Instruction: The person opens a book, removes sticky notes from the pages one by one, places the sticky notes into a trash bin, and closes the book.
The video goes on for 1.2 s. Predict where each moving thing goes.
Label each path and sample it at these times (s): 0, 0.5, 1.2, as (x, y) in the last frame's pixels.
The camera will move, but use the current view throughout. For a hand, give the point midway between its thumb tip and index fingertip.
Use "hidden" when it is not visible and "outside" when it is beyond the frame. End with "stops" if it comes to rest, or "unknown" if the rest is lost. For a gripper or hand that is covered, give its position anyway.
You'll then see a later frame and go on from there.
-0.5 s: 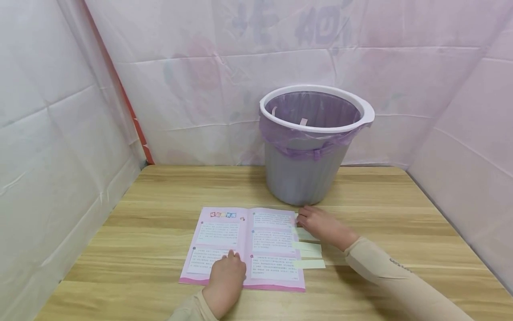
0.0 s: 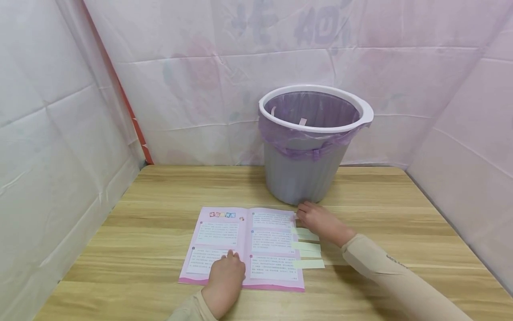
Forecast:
pink sticky strip: (295, 220) (301, 185) (314, 114)

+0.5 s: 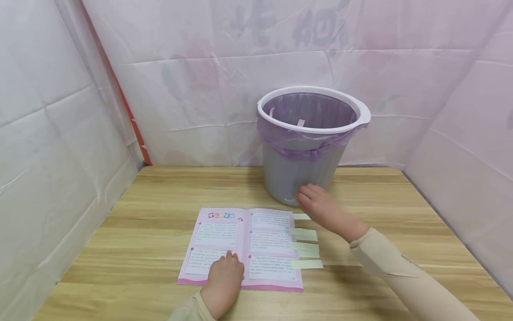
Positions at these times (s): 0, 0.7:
pink sticky strip: (300, 185) (312, 115)

